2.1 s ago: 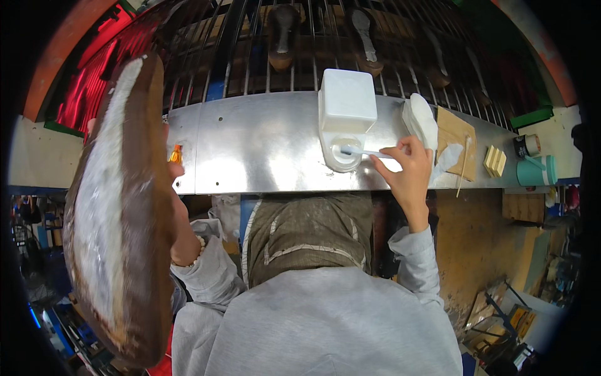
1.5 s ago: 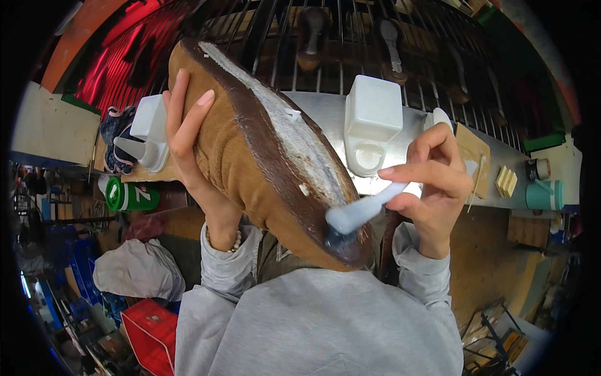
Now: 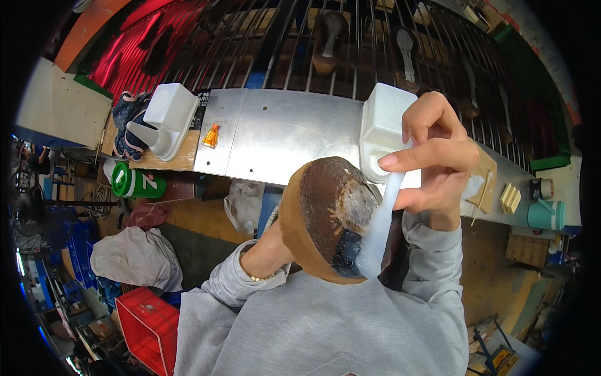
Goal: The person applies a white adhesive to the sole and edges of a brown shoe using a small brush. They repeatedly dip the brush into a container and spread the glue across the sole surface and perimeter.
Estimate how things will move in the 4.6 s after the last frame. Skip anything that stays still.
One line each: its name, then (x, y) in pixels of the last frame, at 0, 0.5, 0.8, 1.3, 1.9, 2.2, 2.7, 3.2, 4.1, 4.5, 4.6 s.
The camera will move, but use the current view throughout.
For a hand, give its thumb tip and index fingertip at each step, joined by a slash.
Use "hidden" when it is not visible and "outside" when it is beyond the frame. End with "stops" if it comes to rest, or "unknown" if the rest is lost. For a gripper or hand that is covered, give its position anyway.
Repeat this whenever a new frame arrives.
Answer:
small white glue brush with black bristles: (381, 216) (362, 198) (374, 215) (475, 143) (467, 117) (468, 130) (495, 198) (504, 234) (484, 156) (477, 6) (515, 15)
brown suede shoe on a last: (331, 219) (321, 226) (304, 230) (265, 204) (190, 182) (195, 180) (194, 176) (242, 115) (261, 76) (293, 92) (303, 96)
thin white sole filler pad: (462, 158) (462, 158) (462, 158) (462, 158) (447, 160) (455, 159) (466, 195) (436, 255) (350, 236) (337, 158) (339, 136)
left hand: (346, 231)/(350, 171) (317, 257)/(340, 184) (300, 265)/(329, 184) (191, 207)/(261, 127) (129, 188)/(207, 123) (128, 190)/(212, 118) (132, 183)/(212, 114) (184, 111)/(236, 71) (174, 73)/(222, 28) (211, 79)/(274, 45) (231, 87)/(298, 62)
right hand: (372, 217)/(384, 162) (381, 207)/(381, 163) (383, 215)/(377, 182) (466, 160)/(462, 151) (450, 128)/(456, 130) (466, 138)/(468, 128) (476, 214)/(477, 214) (445, 266)/(453, 251) (362, 247)/(379, 225) (342, 125)/(369, 26) (342, 92)/(377, 1)

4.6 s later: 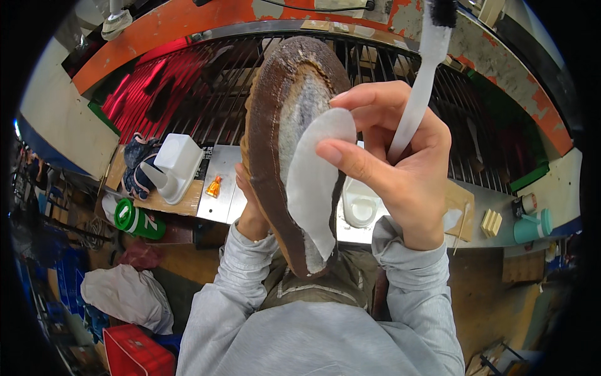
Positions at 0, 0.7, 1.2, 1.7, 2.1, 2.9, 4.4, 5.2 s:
small white glue brush with black bristles: (424, 80) (366, 139) (385, 217) (326, 246) (331, 188) (377, 218) (430, 199) (431, 182)
brown suede shoe on a last: (294, 155) (290, 190) (288, 210) (283, 204) (289, 210) (266, 205) (250, 176) (225, 92)
thin white sole filler pad: (316, 180) (294, 176) (283, 186) (285, 182) (292, 193) (252, 193) (240, 164) (225, 86)
left hand: (239, 145)/(290, 127) (239, 173)/(278, 153) (244, 183)/(278, 168) (234, 182)/(267, 167) (237, 185)/(270, 169) (245, 178)/(291, 192) (248, 165)/(276, 164) (227, 95)/(222, 96)
right hand: (317, 155)/(336, 98) (306, 239)/(351, 135) (356, 244)/(354, 225) (323, 251)/(318, 235) (312, 253)/(321, 211) (387, 223)/(391, 218) (422, 203)/(423, 193) (425, 189)/(426, 183)

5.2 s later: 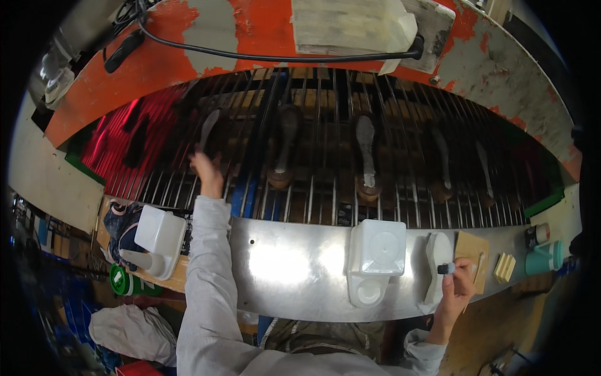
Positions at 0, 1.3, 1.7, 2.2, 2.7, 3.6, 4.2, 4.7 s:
small white glue brush with black bristles: (449, 269) (387, 292) (392, 300) outside outside (386, 295) (363, 364) (380, 355)
brown suede shoe on a last: (285, 146) (205, 329) (250, 316) (303, 350) (283, 330) (206, 340) (293, 341) (325, 342)
left hand: (207, 143)/(203, 140) (173, 309)/(217, 275) (192, 309)/(218, 269) (236, 365)/(298, 324) (224, 320)/(262, 288) (179, 320)/(203, 274) outside/(294, 316) outside/(322, 331)
right hand: (441, 279)/(443, 269) (396, 298)/(401, 293) (407, 301)/(408, 295) (378, 357)/(391, 348) outside/(370, 364) (398, 301)/(403, 297) (365, 365)/(385, 349) (386, 363)/(416, 346)

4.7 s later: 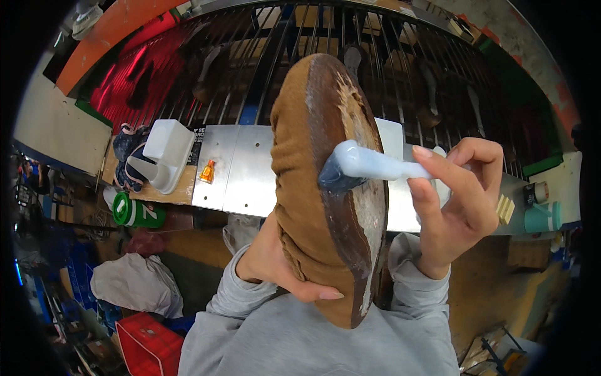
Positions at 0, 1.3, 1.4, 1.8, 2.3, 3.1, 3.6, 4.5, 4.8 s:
small white glue brush with black bristles: (385, 167) (418, 239) (415, 245) (409, 251) (403, 270) (398, 265) (379, 230) (400, 258) (386, 255)
brown suede shoe on a last: (327, 188) (342, 200) (336, 205) (316, 211) (288, 205) (292, 214) (276, 201) (280, 209) (295, 231)
left hand: (327, 299)/(323, 190) (318, 320)/(330, 197) (319, 316)/(323, 192) (309, 310)/(307, 192) (280, 292)/(266, 183) (268, 285)/(274, 180) (214, 242)/(233, 166) (189, 188)/(253, 155) (241, 181)/(286, 164)
right hand: (393, 187)/(419, 150) (423, 230)/(436, 182) (424, 235)/(436, 187) (418, 245)/(428, 202) (406, 273)/(412, 228) (405, 262)/(411, 221) (389, 230)/(394, 202) (400, 264)/(402, 222) (389, 263)/(386, 220)

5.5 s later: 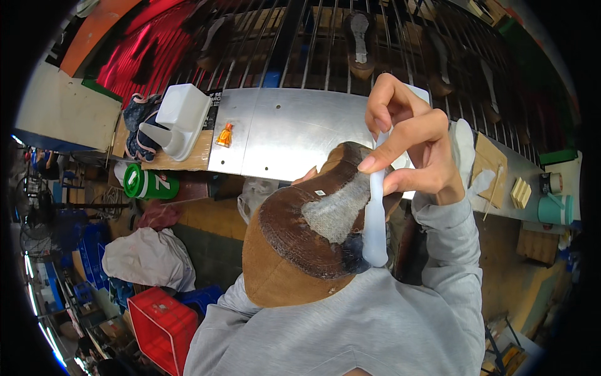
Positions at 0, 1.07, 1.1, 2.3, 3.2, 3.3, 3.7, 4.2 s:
small white glue brush with black bristles: (376, 202) (384, 222) (385, 222) (427, 161) (454, 98) (468, 86) (469, 158) (449, 213)
brown suede shoe on a last: (315, 226) (370, 251) (371, 251) (282, 135) (347, 129) (351, 132) (363, 138) (348, 143)
left hand: (322, 170)/(376, 172) (331, 318)/(413, 221) (328, 319)/(412, 219) (191, 117)/(208, 63) (349, 190)/(340, 132) (354, 202)/(352, 149) (362, 197)/(360, 152) (371, 177)/(369, 151)
right hand: (377, 205)/(365, 168) (397, 219)/(379, 181) (399, 219)/(381, 182) (431, 170)/(434, 162) (460, 123)/(484, 88) (475, 112)/(497, 81) (468, 159)/(485, 108) (434, 209)/(457, 165)

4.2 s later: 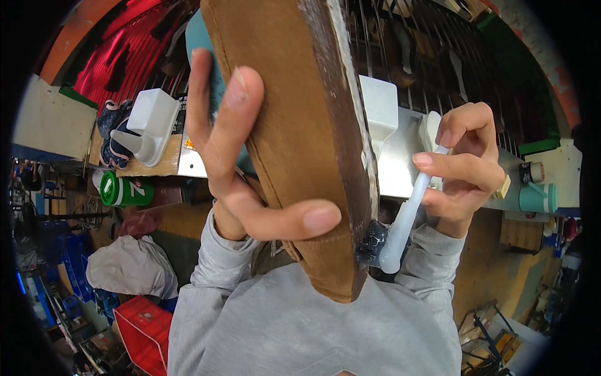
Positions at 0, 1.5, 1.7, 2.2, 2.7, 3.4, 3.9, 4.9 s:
small white glue brush with black bristles: (410, 209) (405, 170) (407, 213) (400, 183) (397, 241) (378, 163) (361, 193) (393, 213)
brown suede shoe on a last: (291, 141) (303, 161) (301, 161) (305, 158) (287, 153) (211, 161) (282, 154) (302, 182)
left hand: (322, 174)/(308, 147) (317, 147)/(286, 100) (317, 149)/(280, 91) (322, 132)/(280, 92) (270, 117)/(219, 77) (225, 140)/(192, 117) (272, 120)/(215, 102) (312, 150)/(249, 96)
right hand: (395, 204)/(416, 157) (410, 186)/(417, 137) (404, 210)/(415, 159) (405, 193)/(418, 145) (391, 235)/(403, 204) (391, 166)/(394, 162) (355, 207)/(371, 167) (372, 221)/(390, 173)

